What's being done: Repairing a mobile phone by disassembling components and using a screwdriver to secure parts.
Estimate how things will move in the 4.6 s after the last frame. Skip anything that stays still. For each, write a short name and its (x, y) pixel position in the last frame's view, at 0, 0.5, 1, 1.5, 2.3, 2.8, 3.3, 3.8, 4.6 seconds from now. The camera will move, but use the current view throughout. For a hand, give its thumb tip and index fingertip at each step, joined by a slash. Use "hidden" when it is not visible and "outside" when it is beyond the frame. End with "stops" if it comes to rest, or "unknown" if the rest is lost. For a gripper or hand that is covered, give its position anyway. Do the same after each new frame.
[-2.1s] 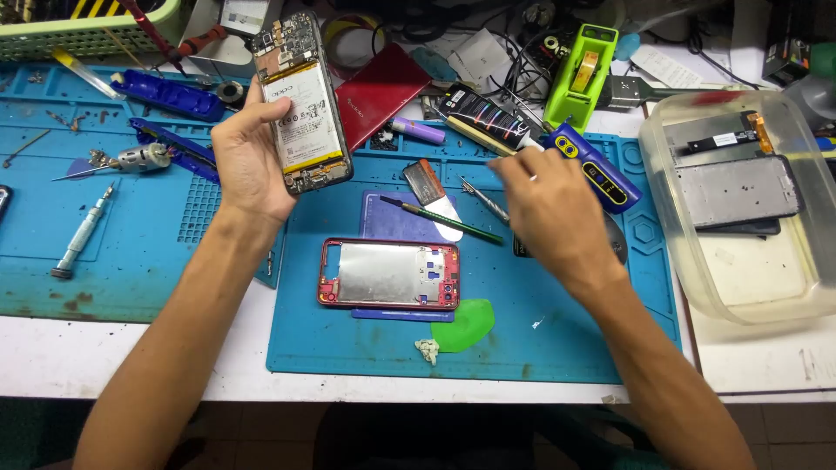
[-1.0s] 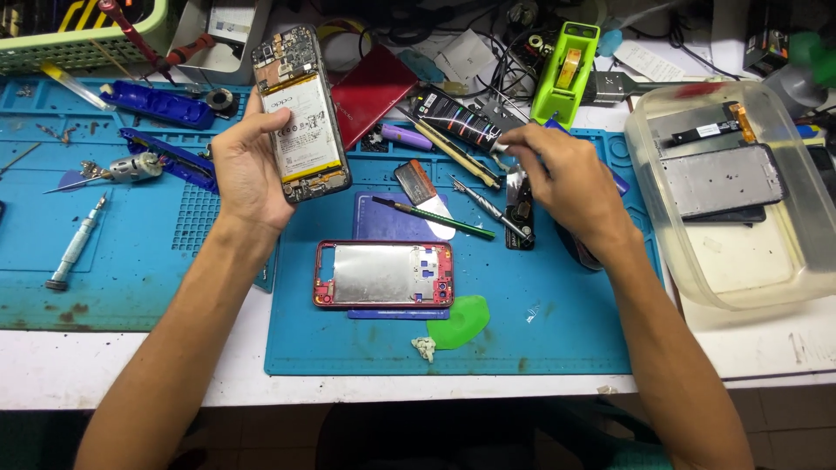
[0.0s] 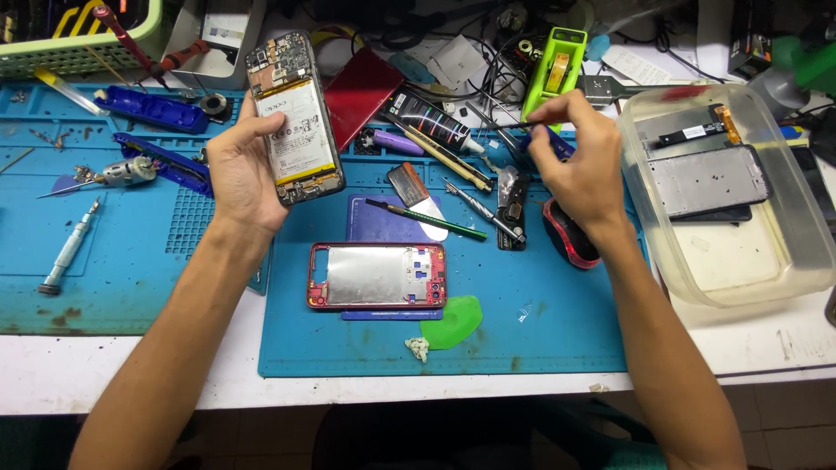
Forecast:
opened Oppo phone with white battery: (295, 119) (299, 121) (310, 131) (348, 148) (385, 170) (390, 177) (573, 157) (667, 147) (701, 107)
silver-backed screen panel: (707, 180) (707, 180) (707, 180) (707, 180) (707, 180) (696, 197) (707, 240) (722, 247) (719, 244)
black phone screen: (715, 214) (715, 214) (715, 214) (715, 214) (715, 214) (694, 228) (692, 254) (710, 267) (710, 261)
black plastic inner cover: (520, 149) (526, 186) (532, 149) (796, 221) (740, 296) stops
left hand: (278, 119)/(278, 76) (283, 125)/(277, 72) (295, 132)/(292, 77) (342, 149)/(342, 96) (380, 169)/(383, 121) (388, 174)/(390, 128) (576, 151)/(574, 114) (673, 139)/(669, 110) (709, 98)/(713, 74)
right hand: (538, 129)/(535, 122) (510, 200)/(539, 215) (525, 159)/(543, 179) (807, 163)/(787, 208) (729, 236)/(751, 179) (704, 234)/(694, 165) (736, 278)/(709, 206) (740, 291)/(726, 209) (726, 280)/(711, 204)

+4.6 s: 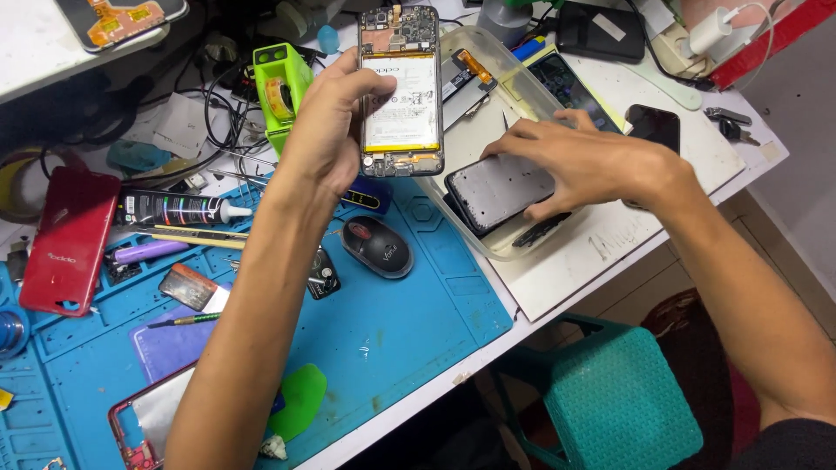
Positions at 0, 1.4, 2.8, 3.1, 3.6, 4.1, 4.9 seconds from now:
opened Oppo phone with white battery: (400, 91) (382, 63) (380, 61) (375, 60) (366, 53) (370, 60) (383, 63)
silver-backed screen panel: (509, 187) (511, 182) hidden hidden hidden hidden (495, 178)
LCD panel with orange flex cable: (461, 86) (444, 95) (512, 179) (512, 179) (512, 179) (512, 179) (484, 174)
phone chassis with yellow-edged battery and circuit board: hidden hidden (458, 90) (458, 90) (466, 100) (515, 177) (504, 162)
left hand: (396, 84)/(394, 54) (373, 55)/(367, 37) (368, 48)/(358, 29) (361, 46)/(354, 38) (350, 37)/(348, 22) (353, 41)/(340, 34) (369, 54)/(363, 44)
right hand: (526, 219)/(486, 154) (443, 121)/(411, 91) (488, 149)/(480, 104) (459, 139)/(439, 63) (473, 137)/(466, 87) (525, 213)/(513, 153) (521, 200)/(489, 132)

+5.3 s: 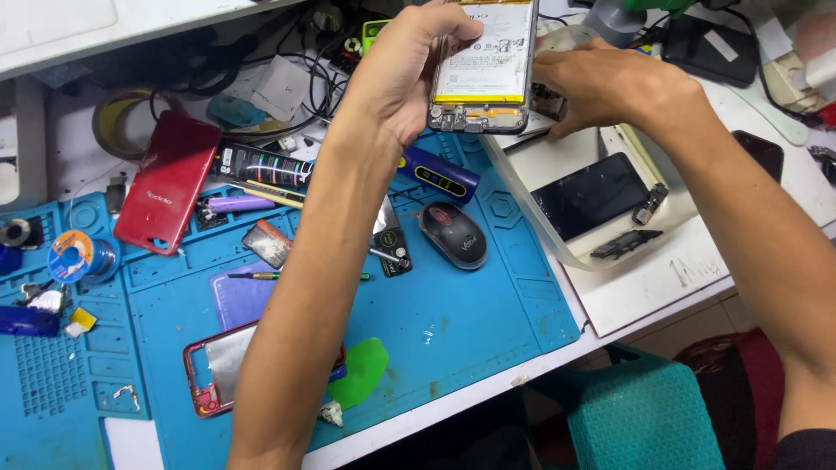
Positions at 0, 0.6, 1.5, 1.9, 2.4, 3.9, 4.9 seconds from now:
opened Oppo phone with white battery: (483, 50) (472, 56) (107, 238) (14, 228) outside (179, 257) (157, 241)
blue device with yellow buttons: (438, 175) (438, 175) (438, 175) (438, 175) (438, 175) (394, 168) (419, 153)
red phone back cover: (167, 181) (167, 181) (167, 181) (167, 181) (152, 189) (185, 165) (185, 165)
LCD panel with orange flex cable: (529, 124) (543, 114) (566, 96) stops
left hand: (479, 30)/(475, 20) (462, 46)/(464, 18) (85, 238)/(93, 193) outside outside (167, 256)/(168, 209) (138, 244)/(135, 199)
right hand: (551, 144)/(522, 77) (511, 85)/(509, 23) (314, 221)/(306, 218) (306, 261)/(293, 256) (188, 204)/(163, 200) (385, 175)/(379, 133) (423, 146)/(421, 130)

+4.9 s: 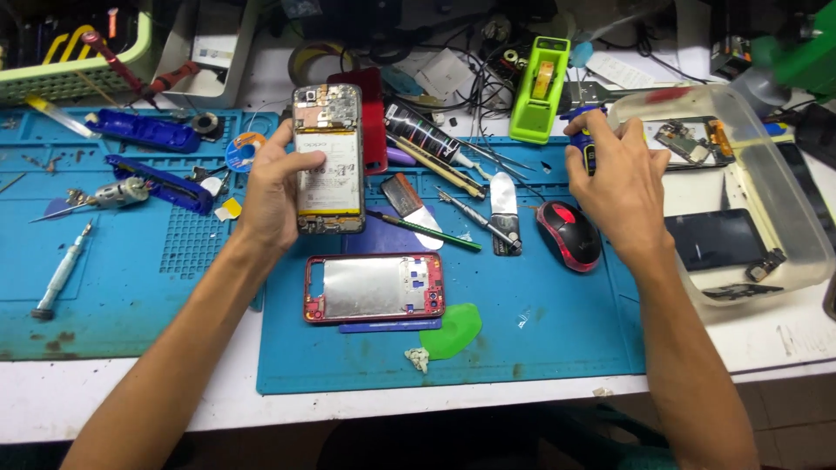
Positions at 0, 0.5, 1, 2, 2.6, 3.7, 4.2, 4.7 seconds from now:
opened Oppo phone with white battery: (329, 159) (251, 116) (360, 185) (341, 173) (50, 180) (22, 160) (333, 172) (358, 164)
blue device with yellow buttons: (585, 144) (570, 149) (581, 161) stops
tiny dark phone component: hidden hidden hidden hidden hidden (133, 168) (431, 159) (388, 233)
left hand: (323, 153)/(322, 121) (233, 106)/(240, 70) (361, 179)/(361, 154) (339, 166)/(348, 134) (41, 164)/(34, 121) (5, 137)/outside (328, 172)/(330, 128) (346, 168)/(340, 141)
right hand: (570, 148)/(571, 134) (544, 148)/(562, 118) (502, 175)/(508, 156) (460, 199)/(453, 195) (175, 194)/(176, 190) (129, 167)/(144, 162) (439, 160)/(438, 142) (407, 237)/(395, 236)

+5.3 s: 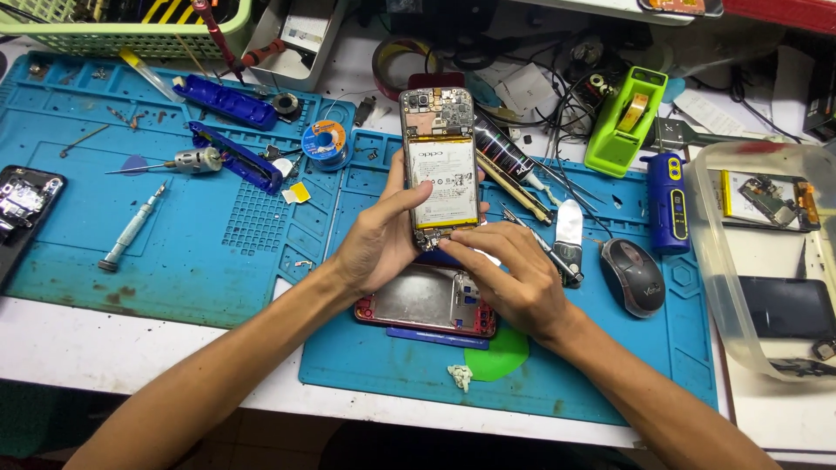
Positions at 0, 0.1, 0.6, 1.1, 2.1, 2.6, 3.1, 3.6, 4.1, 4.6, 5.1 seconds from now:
opened Oppo phone with white battery: (440, 168) (442, 169) (442, 169) (447, 168) (453, 174) (457, 180) (457, 179) (424, 145) (415, 136) (402, 127) (393, 112)
silver precision screwdriver: (542, 244) (542, 244) (542, 244) (542, 244) (542, 244) (542, 244) (542, 244) (542, 244) (536, 234) (510, 225) (490, 219)
left hand: (431, 185)/(433, 138) (432, 190)/(434, 141) (436, 204)/(434, 141) (414, 240)/(450, 143) (426, 265)/(445, 146) (434, 262)/(444, 152) (447, 254)/(439, 147) (423, 224)/(403, 117) (411, 218)/(389, 110) (403, 205)/(373, 99) (395, 189)/(358, 84)
right hand: (463, 253)/(446, 246) (462, 252)/(445, 244) (457, 259)/(443, 245) (455, 255)/(474, 221) (462, 253)/(461, 244) (465, 251)/(464, 243) (473, 253)/(459, 251) (553, 183)/(550, 177) (542, 251)/(549, 243) (499, 243)/(497, 215) (471, 232)/(496, 216)

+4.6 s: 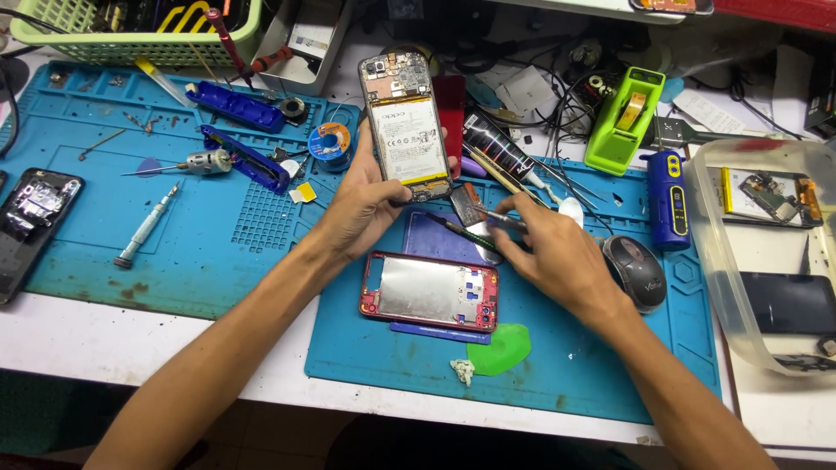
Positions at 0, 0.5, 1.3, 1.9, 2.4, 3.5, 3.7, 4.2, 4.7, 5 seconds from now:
opened Oppo phone with white battery: (405, 128) (396, 113) (396, 112) (391, 113) (408, 144) (414, 157) (414, 157) (409, 154) (410, 157) (441, 180)
silver precision screwdriver: (509, 222) (490, 215) (479, 228) (556, 193) (545, 180) (499, 189) (497, 189) (481, 171) (539, 161) (560, 172)
thin green-handled tool: (465, 235) (465, 235) (463, 260) (482, 265) stops
metal pry blade with orange-black grip: (473, 215) (466, 216) (447, 241) (462, 243) stops
left hand: (405, 203)/(377, 102) (398, 187)/(363, 87) (393, 185)/(363, 90) (389, 184)/(360, 91) (405, 147)/(404, 115) (413, 156)/(406, 114) (414, 153)/(385, 95) (406, 148)/(374, 81) (429, 160)/(447, 143) (463, 195)/(465, 179)
right hand: (500, 241)/(498, 213) (472, 230)/(496, 214) (474, 247)/(470, 223) (539, 182)/(552, 166) (534, 187)/(535, 167) (496, 194)/(485, 182) (492, 199)/(490, 180) (476, 187)/(479, 168) (539, 160)/(543, 149) (568, 164)/(570, 163)

